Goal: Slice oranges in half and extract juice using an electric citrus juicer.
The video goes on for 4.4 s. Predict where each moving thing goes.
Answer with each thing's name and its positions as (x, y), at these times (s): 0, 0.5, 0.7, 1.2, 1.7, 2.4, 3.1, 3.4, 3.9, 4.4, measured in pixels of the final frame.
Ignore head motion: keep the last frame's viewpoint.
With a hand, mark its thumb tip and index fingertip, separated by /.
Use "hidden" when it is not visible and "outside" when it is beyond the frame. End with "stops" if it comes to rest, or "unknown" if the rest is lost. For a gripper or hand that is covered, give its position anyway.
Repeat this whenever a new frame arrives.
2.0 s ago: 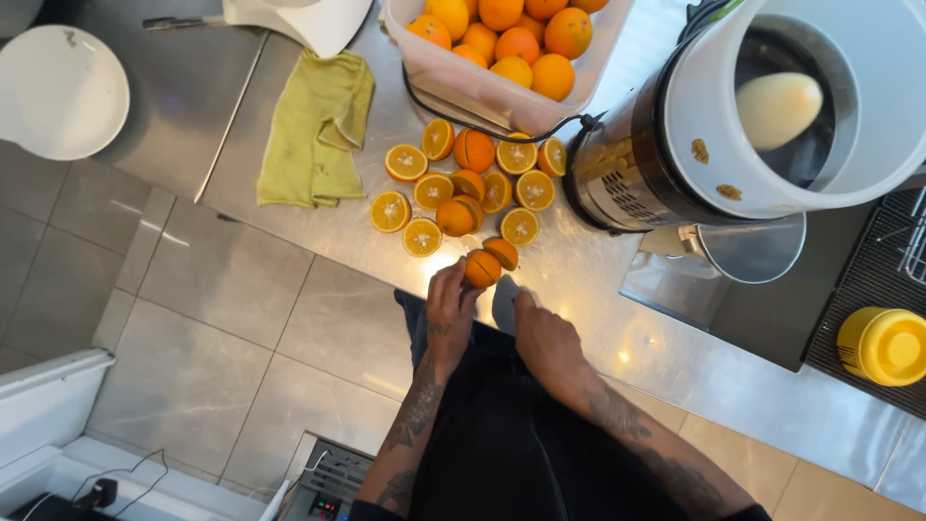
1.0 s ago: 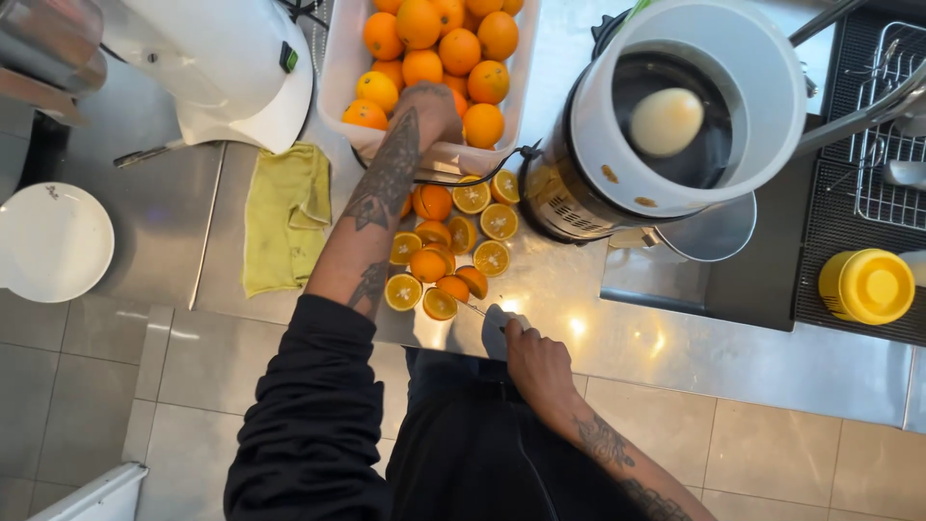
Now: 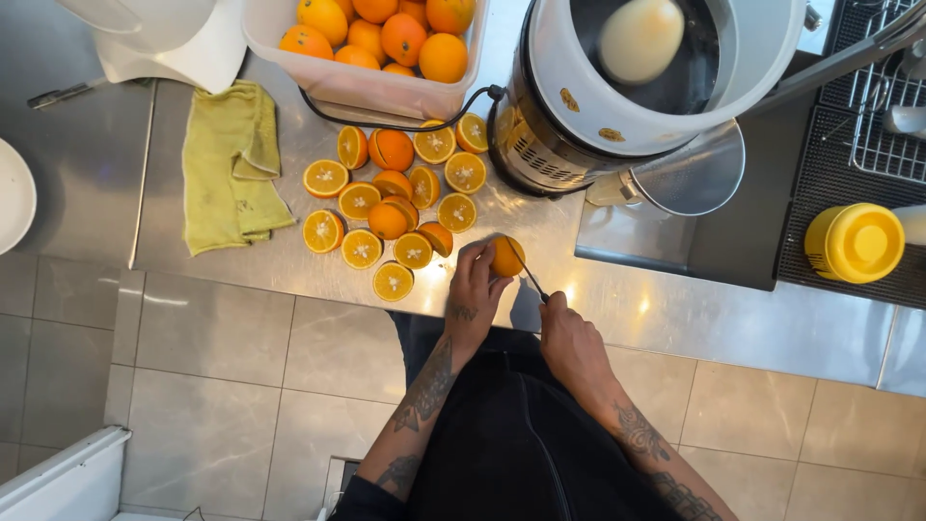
black-handled knife: (531, 276) (519, 254) (505, 240) (530, 286) (568, 274) (580, 277) stops
orange, cut to a half: (505, 256) (507, 251) (505, 250) (497, 258) (476, 250) (503, 252) (660, 42) (634, 47) (626, 39) (614, 32)
left hand: (513, 279)/(492, 244) (506, 276)/(499, 243) (505, 276)/(499, 242) (506, 281)/(492, 251) (490, 274)/(457, 234) (508, 286)/(482, 241) (642, 71)/outside (629, 55)/(649, 5) (620, 53)/(620, 13) (614, 18)/(600, 11)
right hand: (542, 307)/(555, 315) (535, 294)/(546, 293) (533, 297)/(540, 280) (553, 322)/(560, 318) (579, 302)/(596, 282) (541, 253)/(534, 251) (616, 95)/outside (591, 89)/(672, 29) (581, 77)/outside (570, 53)/outside

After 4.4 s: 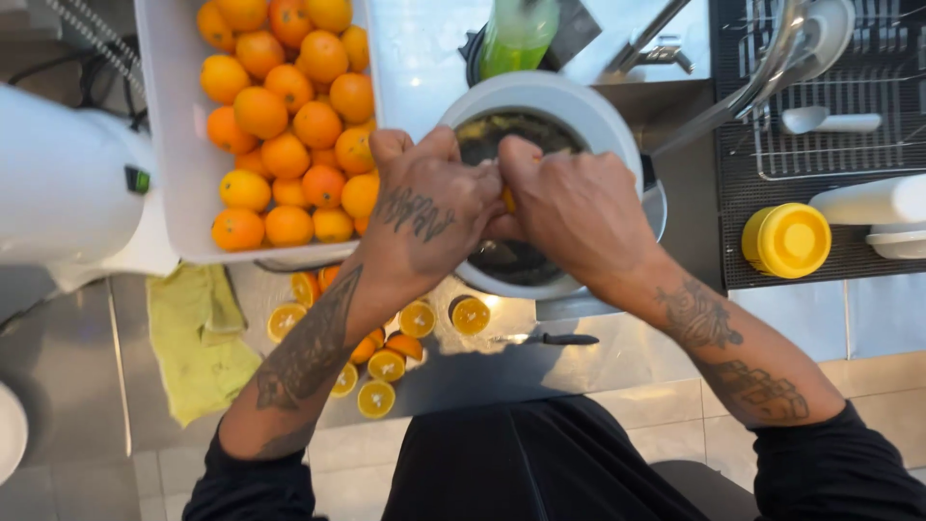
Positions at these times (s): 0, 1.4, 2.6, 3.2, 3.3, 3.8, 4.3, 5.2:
orange, cut to a half: (508, 198) (523, 328) (523, 349) (523, 349) (523, 349) hidden hidden hidden
orange half: (469, 314) (482, 329) (521, 212) (511, 171) (545, 190) (517, 329) stops
orange half: (405, 346) (405, 346) (405, 346) (405, 346) (405, 346) (439, 362) (484, 383) (536, 222)
left hand: (502, 206)/(487, 202) (480, 359)/(494, 327) (517, 223)/(511, 215) (511, 203)/(496, 197) (528, 211)/(521, 182) (451, 356)/(432, 320) (497, 407)/(476, 367) (529, 244)/(523, 212)
right hand: (475, 226)/(526, 175) (521, 347)/(544, 319) (500, 245)/(553, 196) (501, 224)/(551, 190) (517, 228)/(578, 189) (504, 346)/(540, 327) (521, 421)/(523, 394) (512, 260)/(562, 206)

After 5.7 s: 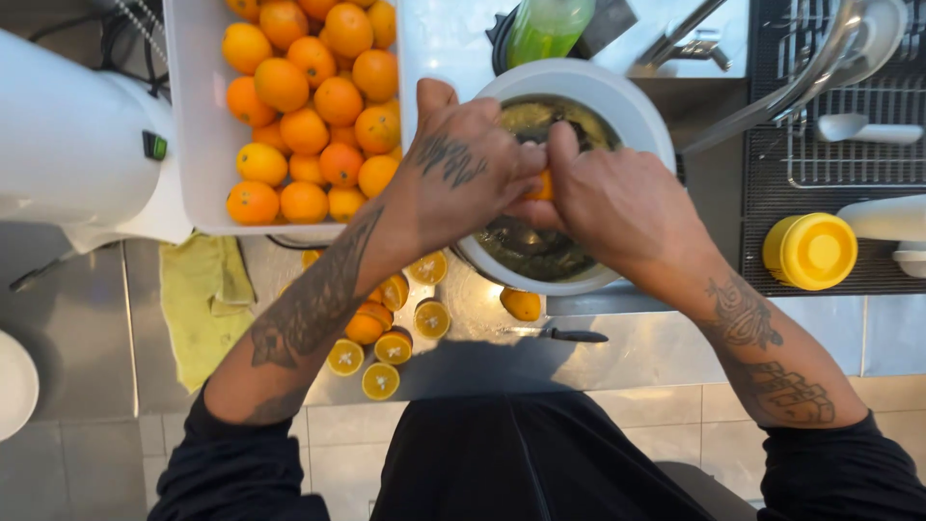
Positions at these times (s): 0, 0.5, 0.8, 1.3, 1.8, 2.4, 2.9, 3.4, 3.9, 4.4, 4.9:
orange half: (540, 185) (548, 165) (605, 317) (521, 311) (521, 311) (521, 311) (521, 311) (521, 311) hidden hidden hidden
orange half: (431, 318) (431, 318) (431, 318) (479, 368) (579, 271) (529, 202) (533, 198) (634, 368) (533, 335) (533, 341) hidden
orange half: (427, 266) (427, 266) (427, 266) (427, 266) (427, 266) (427, 266) (427, 266) (427, 266) (444, 282) (439, 285) (551, 406)
left hand: (536, 179)/(529, 169) (544, 175)/(543, 161) (468, 347)/(422, 305) (480, 378)/(470, 337) (523, 290)/(542, 250) (518, 200)/(518, 192) (526, 190)/(519, 193) (459, 306)/(411, 290) (463, 299)/(440, 276) (445, 308)/(444, 300) (550, 440)/(532, 397)
right hand: (520, 210)/(573, 165) (522, 191)/(573, 148) (583, 337)/(630, 288) (520, 364)/(547, 327) (539, 281)/(603, 204) (502, 223)/(553, 177) (511, 210)/(562, 174) (598, 370)/(651, 329) (519, 348)/(560, 301) (518, 352)/(554, 306) (552, 447)/(529, 373)

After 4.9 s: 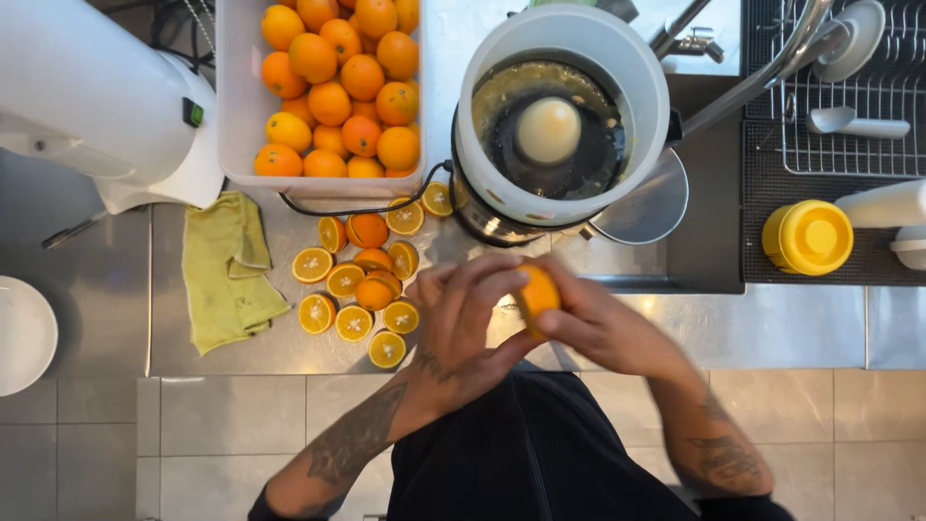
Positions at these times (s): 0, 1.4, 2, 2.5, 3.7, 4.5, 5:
orange half: (537, 297) hidden (527, 275) (526, 278) hidden (512, 275) (512, 275)
orange half: (437, 200) (437, 200) (437, 200) (439, 202) (560, 292) (516, 114) (520, 115)
left hand: (535, 332)/(517, 273) (526, 94)/(515, 105) (442, 235)/(416, 216) (447, 222)/(440, 188) (606, 394)/(533, 241) (499, 121)/(509, 84) (507, 108)/(501, 105)
right hand: (535, 321)/(517, 271) (509, 119)/(555, 93) (525, 282)/(555, 272) (516, 302)/(552, 272) (665, 296)/(540, 233) (487, 145)/(527, 85) (491, 136)/(537, 83)

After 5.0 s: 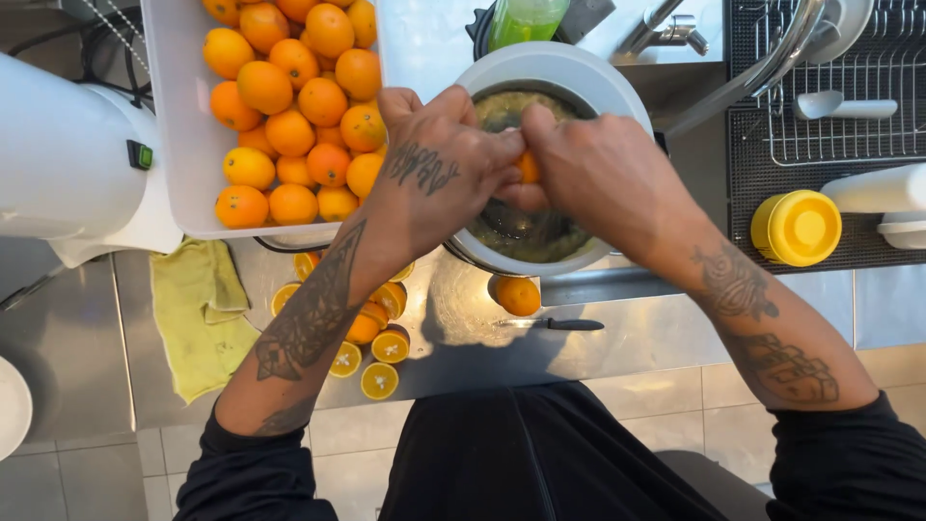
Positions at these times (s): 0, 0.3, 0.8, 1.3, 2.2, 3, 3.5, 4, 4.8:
orange half: (528, 166) (521, 171) (664, 259) (520, 305) (515, 306) (515, 306) (515, 306) hidden hidden
orange half: (402, 269) (402, 269) (406, 268) (410, 268) (534, 186) (510, 171) (527, 163) (524, 316) (519, 319)
orange half: (392, 300) (392, 300) (392, 300) (392, 300) (392, 300) (392, 300) (392, 300) (403, 312) (546, 260)
left hand: (516, 169)/(510, 165) (508, 168)/(499, 164) (410, 269)/(383, 260) (423, 281)/(393, 251) (475, 234)/(512, 174) (501, 174)/(496, 162) (515, 174)/(514, 156) (427, 336)/(388, 296) (581, 355)/(527, 281)
right hand: (499, 195)/(547, 136) (496, 195)/(544, 142) (627, 273)/(670, 248) (505, 329)/(544, 285) (506, 229)/(572, 152) (482, 208)/(536, 145) (496, 187)/(563, 150) (513, 336)/(548, 312) (522, 375)/(563, 258)

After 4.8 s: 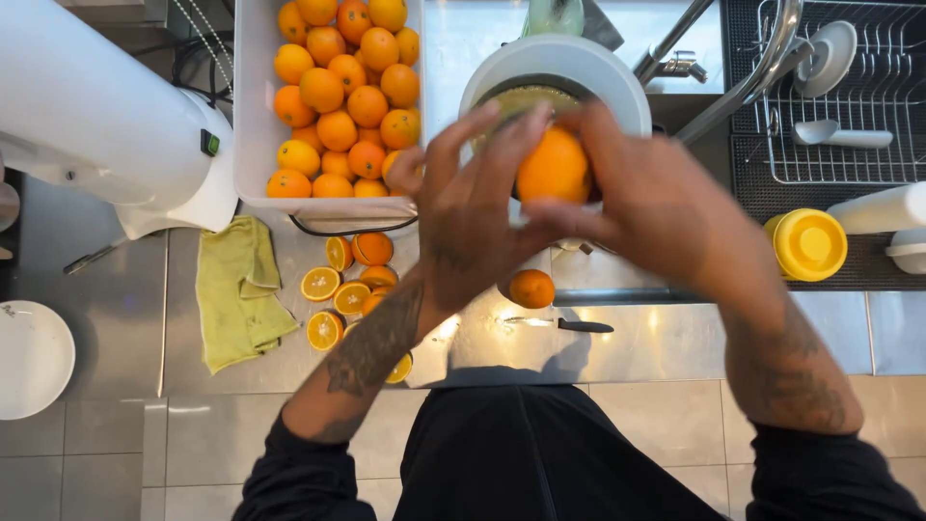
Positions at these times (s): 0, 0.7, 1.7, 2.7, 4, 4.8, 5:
orange half: (554, 168) (546, 147) (573, 106) (453, 303) (457, 304) (457, 304) hidden
orange half: (385, 293) (385, 293) hidden (394, 286) (540, 126) (481, 296) (445, 305)
left hand: (578, 204)/(537, 120) (536, 127)/(541, 98) (498, 152)/(494, 97) (400, 306)/(387, 260) (530, 117)/(532, 111) (423, 322)/(398, 279) (418, 357)/(410, 309)
right hand: (530, 217)/(566, 134) (523, 151)/(567, 106) (531, 126)/(591, 92) (425, 314)/(434, 279) (514, 154)/(558, 108) (464, 316)/(494, 275) (433, 326)/(460, 300)

